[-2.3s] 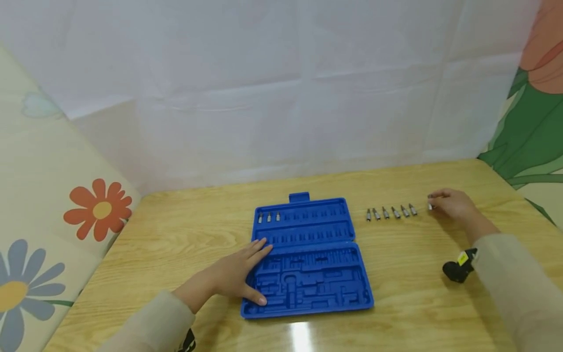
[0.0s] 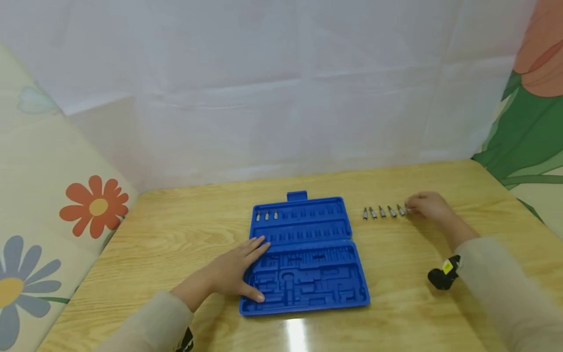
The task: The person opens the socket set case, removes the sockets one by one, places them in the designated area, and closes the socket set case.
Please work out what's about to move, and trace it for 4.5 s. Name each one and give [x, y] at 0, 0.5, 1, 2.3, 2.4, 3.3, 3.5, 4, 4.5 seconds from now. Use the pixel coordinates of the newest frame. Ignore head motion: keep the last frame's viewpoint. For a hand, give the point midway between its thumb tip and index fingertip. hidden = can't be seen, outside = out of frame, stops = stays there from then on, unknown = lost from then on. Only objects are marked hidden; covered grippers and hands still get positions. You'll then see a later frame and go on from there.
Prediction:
small silver bit socket: [275, 215] [275, 215] [275, 215] [275, 215] [275, 215] [274, 214] [275, 215] [275, 215] [286, 202]
right hand: [386, 201] [335, 196] [290, 201] [260, 215] [258, 216] [256, 206] [256, 208] [257, 208] [267, 198]

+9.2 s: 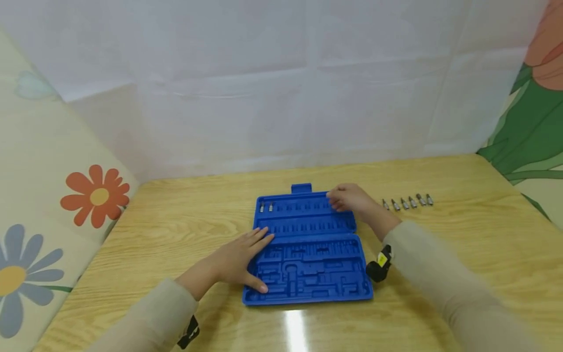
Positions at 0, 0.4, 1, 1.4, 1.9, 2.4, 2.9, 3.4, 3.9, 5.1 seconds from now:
small silver bit socket: [271, 207] [271, 207] [271, 207] [271, 207] [271, 207] [270, 208] [270, 207] [270, 202] [278, 193] [378, 183]
right hand: [310, 195] [276, 197] [259, 197] [259, 203] [255, 202] [252, 200] [250, 201] [251, 197] [259, 186] [359, 178]

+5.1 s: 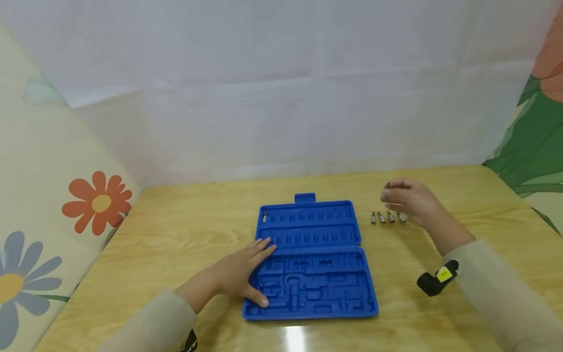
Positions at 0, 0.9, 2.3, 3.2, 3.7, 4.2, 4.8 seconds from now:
small silver bit socket: [384, 196] [452, 207] [443, 211] stops
right hand: [364, 189] [425, 200] unknown

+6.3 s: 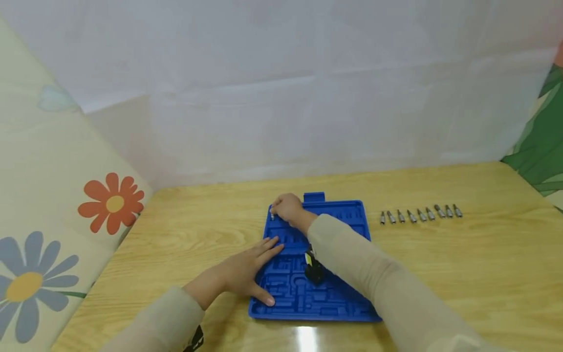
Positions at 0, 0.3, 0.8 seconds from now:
small silver bit socket: [272, 215] [273, 201] [303, 196]
right hand: [253, 209] [255, 196] [282, 188]

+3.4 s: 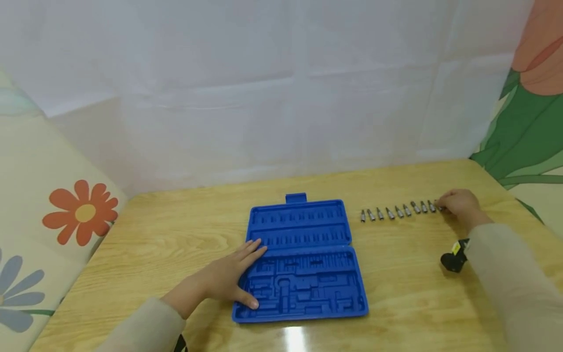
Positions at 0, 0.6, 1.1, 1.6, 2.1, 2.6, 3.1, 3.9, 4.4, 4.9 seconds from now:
left hand: [246, 271] [246, 271] [245, 270] [245, 272] [244, 273] [244, 273] [242, 275] [228, 230] [214, 204] [219, 210]
right hand: [416, 203] [420, 200] [421, 201] [425, 196] [371, 189] [318, 201] [315, 204] [311, 193] [315, 196] [315, 204]

